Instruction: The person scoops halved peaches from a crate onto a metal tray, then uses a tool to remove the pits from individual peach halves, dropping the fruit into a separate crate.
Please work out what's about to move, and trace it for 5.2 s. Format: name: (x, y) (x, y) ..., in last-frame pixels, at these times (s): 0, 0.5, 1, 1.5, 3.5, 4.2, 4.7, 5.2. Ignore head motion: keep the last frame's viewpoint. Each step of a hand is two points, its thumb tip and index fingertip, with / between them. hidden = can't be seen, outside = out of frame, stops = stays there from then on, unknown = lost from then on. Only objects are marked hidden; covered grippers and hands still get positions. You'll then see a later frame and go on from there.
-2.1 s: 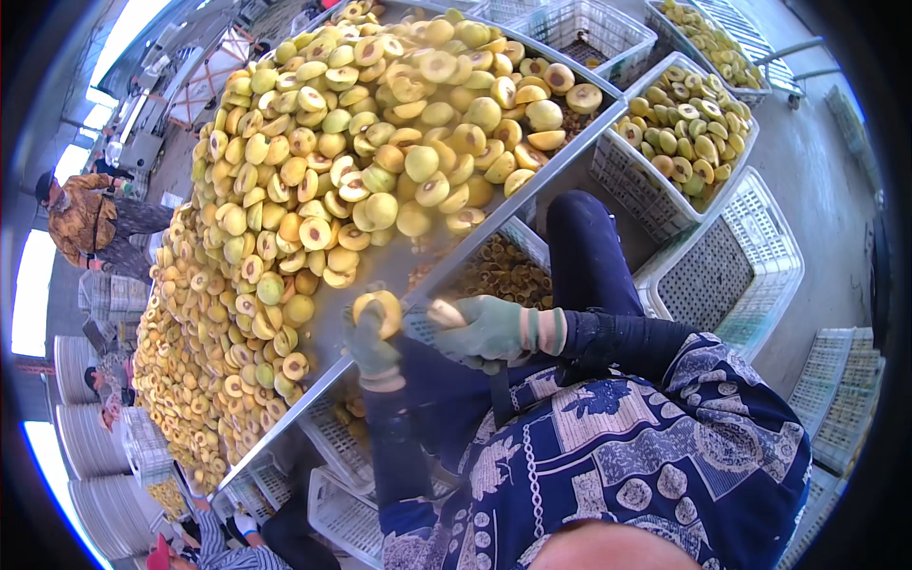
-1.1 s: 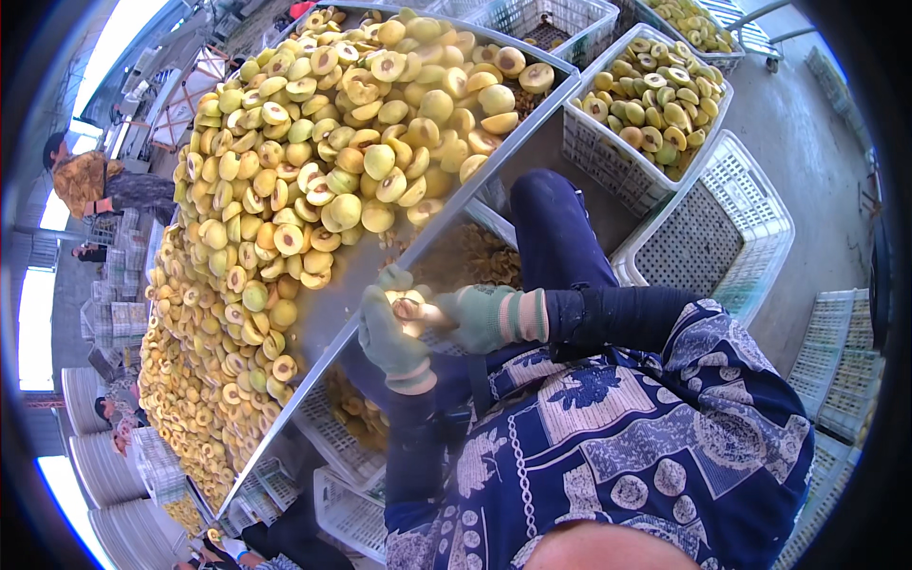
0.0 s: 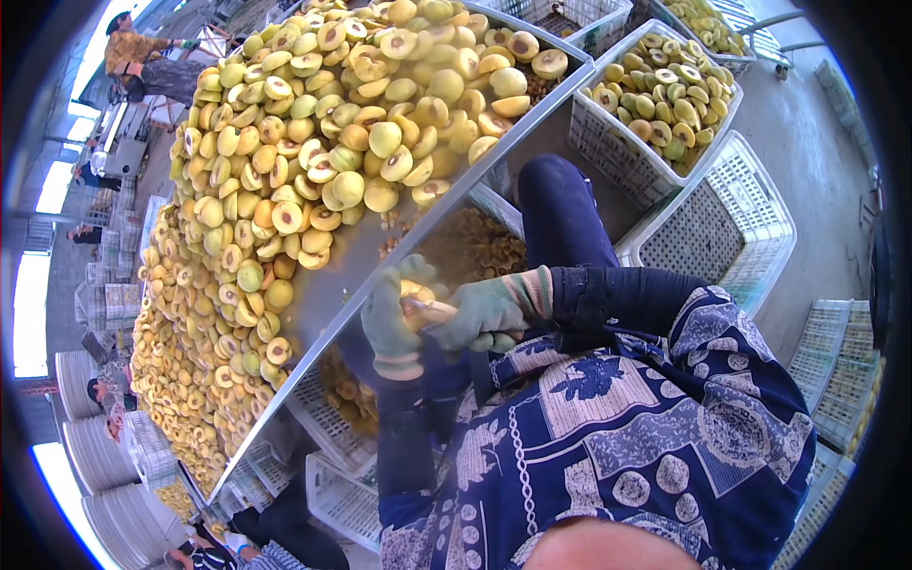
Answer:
wooden-handled pitting tool: (433, 309) (434, 301) (443, 293) (403, 261) (434, 303) (446, 291) (415, 279) (420, 290)
yellow peach half: (415, 304) (392, 308) hidden hidden hidden hidden hidden hidden
yellow peach half: hidden hidden hidden (361, 273) (418, 280) hidden hidden hidden
yellow peach half: hidden hidden hidden (330, 259) (330, 259) (330, 259) (344, 272) (401, 288)
left hand: (385, 269)/(411, 261) (380, 288)/(370, 274) (307, 278)/(292, 269) (363, 269)/(350, 254) (394, 267)/(391, 245) (328, 288)/(308, 275) (306, 259)/(341, 233) (356, 270)/(389, 239)
right hand: (450, 343)/(458, 352) (442, 315)/(449, 343) (447, 314)/(457, 328) (398, 285)/(410, 293) (446, 322)/(452, 349) (444, 313)/(459, 322) (414, 306)/(419, 306) (447, 320)/(446, 317)

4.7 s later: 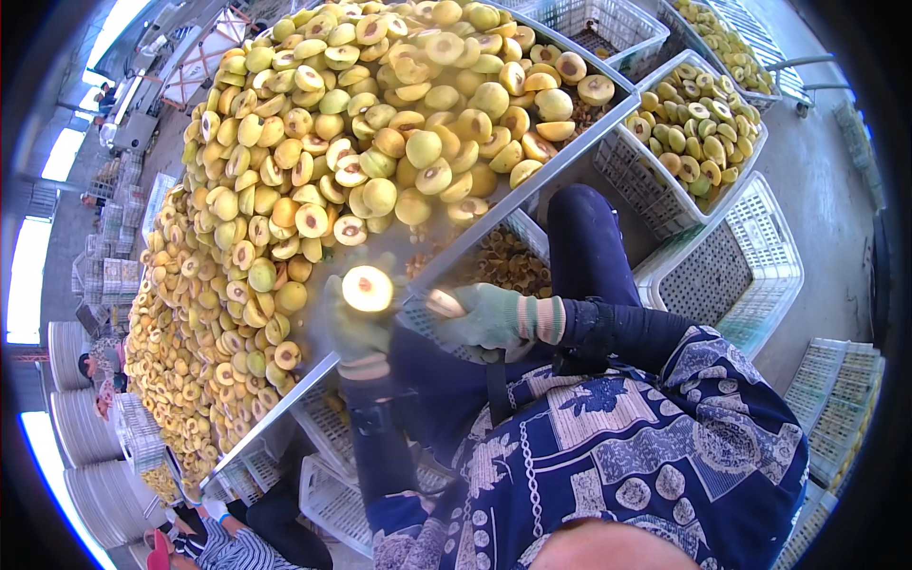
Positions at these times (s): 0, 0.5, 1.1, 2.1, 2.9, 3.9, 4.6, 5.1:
wooden-handled pitting tool: (443, 304) (444, 313) (464, 332) (463, 302) (474, 268) (472, 240) (473, 277) (475, 294)
yellow peach half: (366, 289) (431, 315) (441, 325) hidden hidden hidden hidden hidden
yellow peach half: (349, 229) (349, 229) (349, 229) (349, 229) hidden hidden (442, 258) (450, 281)
left hand: (327, 274)/(365, 248) (388, 294)/(421, 262) (405, 295)/(442, 275) (333, 263)/(318, 245) (467, 222)/(459, 196) (466, 197)/(474, 178) (419, 256)/(434, 210) (449, 269)/(446, 232)
right hand: (441, 332)/(444, 331) (470, 345)/(467, 341) (477, 366)/(487, 381) (478, 346)/(467, 338) (463, 285)/(468, 299) (453, 271)/(455, 287) (476, 301)/(463, 279) (482, 318)/(464, 308)

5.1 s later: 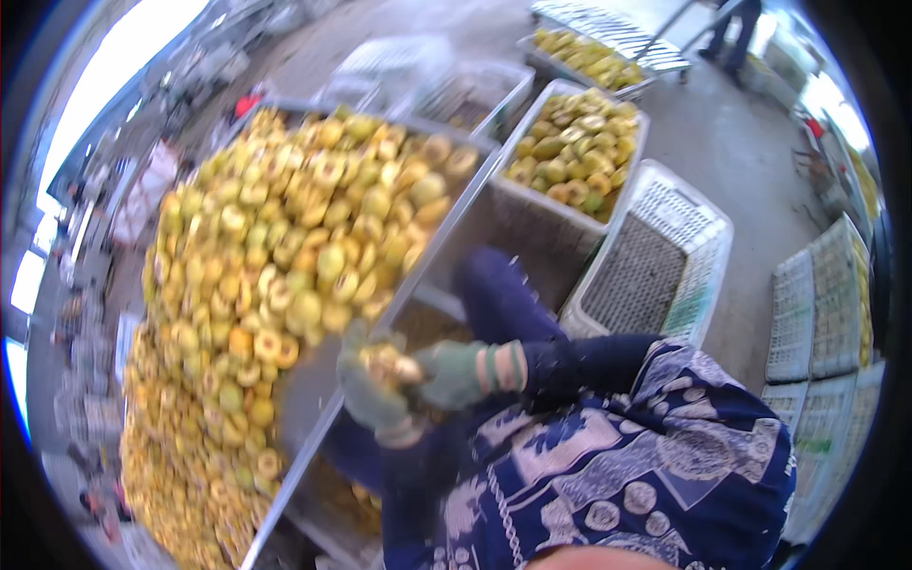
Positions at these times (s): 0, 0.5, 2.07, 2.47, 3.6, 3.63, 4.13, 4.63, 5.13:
wooden-handled pitting tool: (405, 369) (405, 368) (409, 377) (436, 357) (374, 372) (374, 370) (388, 383) (384, 396) (379, 393)
yellow peach half: (268, 343) (268, 343) (268, 343) (287, 351) (348, 373) (348, 371) (365, 380) (366, 371) (329, 425)
left hand: (365, 350)/(360, 323) (382, 354)/(385, 339) (274, 445)/(268, 438) (285, 337)/(262, 336) (311, 372)/(315, 331) (312, 374)/(314, 333) (334, 366)/(343, 344) (327, 373)/(335, 341) (299, 423)/(292, 401)
right hand: (415, 387)/(399, 383) (416, 384)/(413, 385) (412, 396)/(423, 411) (431, 381)/(444, 387) (378, 392)/(374, 377) (378, 394)/(374, 378) (402, 403)/(390, 388) (397, 413)/(407, 434) (400, 403)/(407, 428)

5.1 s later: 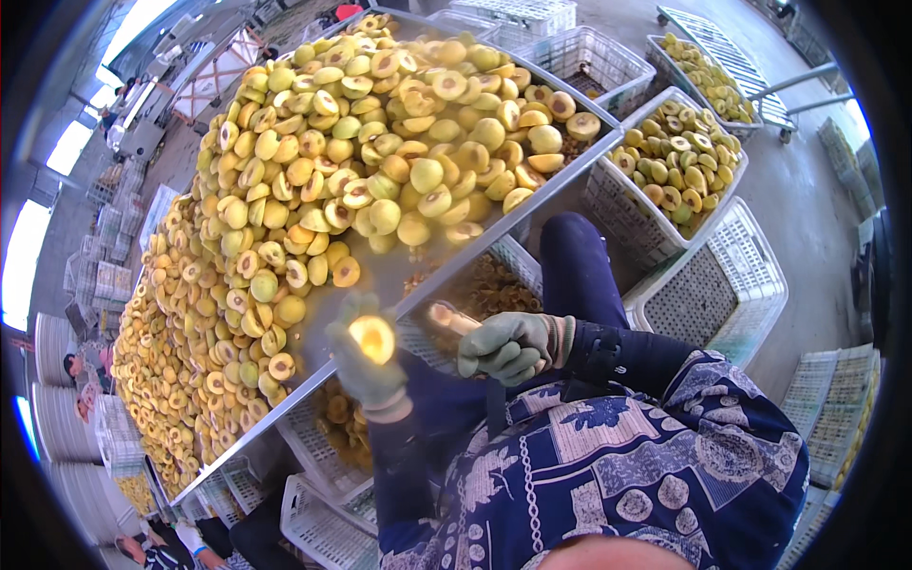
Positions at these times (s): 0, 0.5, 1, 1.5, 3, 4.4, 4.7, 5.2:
wooden-handled pitting tool: (455, 321) (473, 331) (457, 281) (455, 270) (473, 322) (477, 318) (479, 302) (485, 301)
yellow peach half: (346, 271) (362, 270) (375, 269) (425, 283) (451, 300) (434, 306) (338, 363) hidden
left hand: (349, 328)/(342, 303) (342, 277)/(326, 277) (413, 268)/(394, 251) (439, 269)/(435, 246) (424, 284)/(435, 263) (419, 273)/(422, 272) (327, 339)/(322, 333) (387, 240)/(380, 196)
right hand: (473, 338)/(471, 367) (478, 349)/(479, 356) (449, 301)/(451, 308) (453, 282)/(446, 276) (483, 342)/(492, 365) (490, 329)/(499, 350) (474, 328)/(481, 335) (475, 318)/(484, 328)

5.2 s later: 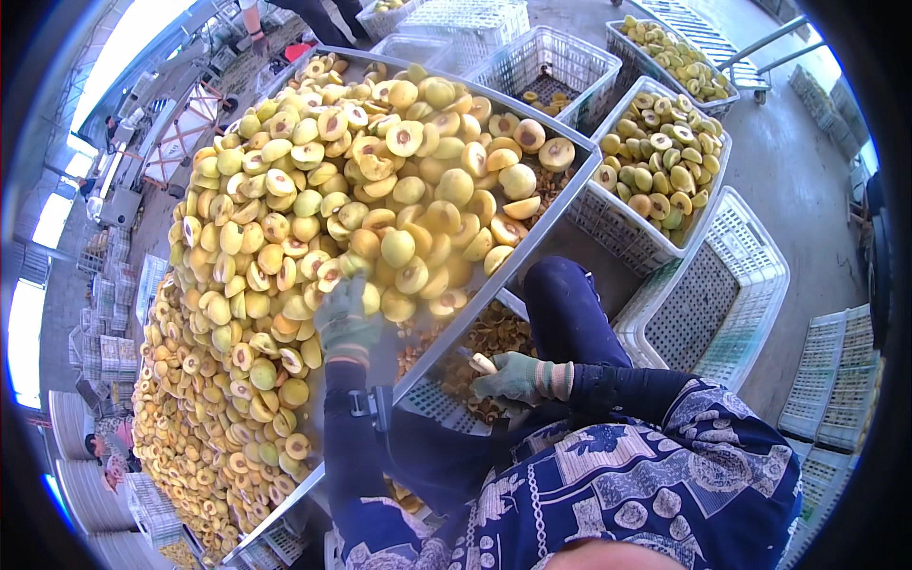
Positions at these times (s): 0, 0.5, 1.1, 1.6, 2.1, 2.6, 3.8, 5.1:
wooden-handled pitting tool: (482, 365) (428, 363) (461, 324) (483, 318) (456, 371) (471, 390) (476, 397) (467, 410)
yellow peach half: hidden (396, 359) (462, 365) (460, 341) (436, 381) (454, 397) (456, 398) (447, 394)
left hand: (374, 311)/(359, 269) (359, 357)/(391, 323) (452, 358)/(477, 345) (465, 340)/(468, 321) (385, 371)/(417, 331) (414, 374)/(435, 355) (435, 364)/(454, 357) (421, 364)/(442, 359)
right hand: (473, 385)/(484, 390) (428, 389)/(438, 373) (454, 351)/(448, 334) (461, 336)/(450, 318) (461, 401)/(449, 371) (476, 418)/(471, 399) (496, 426)/(488, 424) (486, 437)/(491, 443)

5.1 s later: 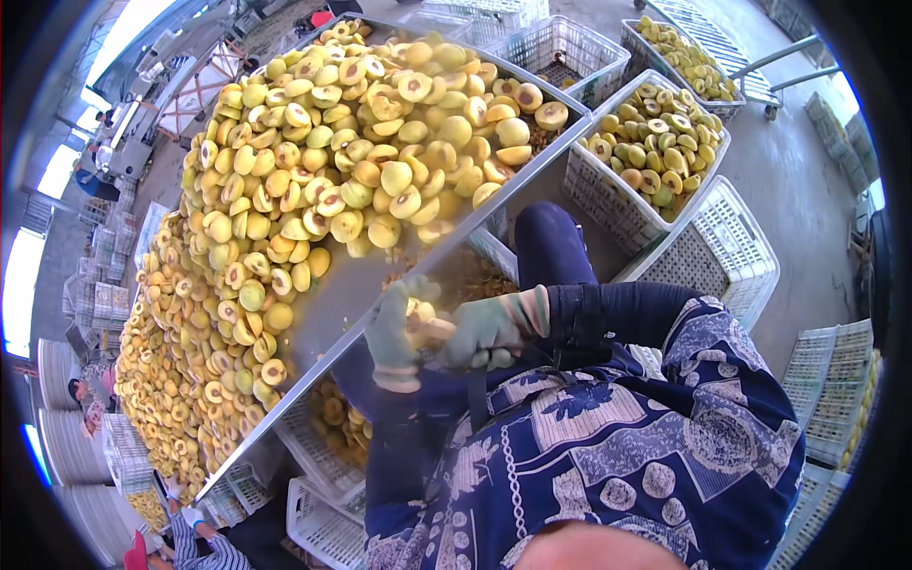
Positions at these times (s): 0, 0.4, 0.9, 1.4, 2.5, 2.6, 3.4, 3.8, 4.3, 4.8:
wooden-handled pitting tool: (436, 329) (424, 323) (420, 324) (405, 295) (406, 226) (366, 164) (247, 98) (261, 156) (302, 135) (328, 52)
yellow peach half: (419, 316) (412, 301) (411, 303) (353, 333) hidden hidden hidden hidden hidden hidden
left hand: (397, 282)/(418, 282) (377, 280)/(401, 268) (380, 276)/(404, 267) (345, 311)/(326, 303) (321, 291)/(315, 272) (278, 264)/(264, 243) (223, 167)/(214, 161) (266, 201)/(249, 192) (275, 233)/(259, 219) (285, 121)/(269, 116)
right hand: (453, 360)/(457, 368) (436, 335)/(441, 355) (434, 328)/(442, 350) (424, 316)/(441, 339) (412, 238)/(421, 242) (374, 183)/(387, 188) (238, 114)/(259, 107) (267, 168)/(282, 163) (299, 141)/(303, 137) (323, 60)/(341, 60)

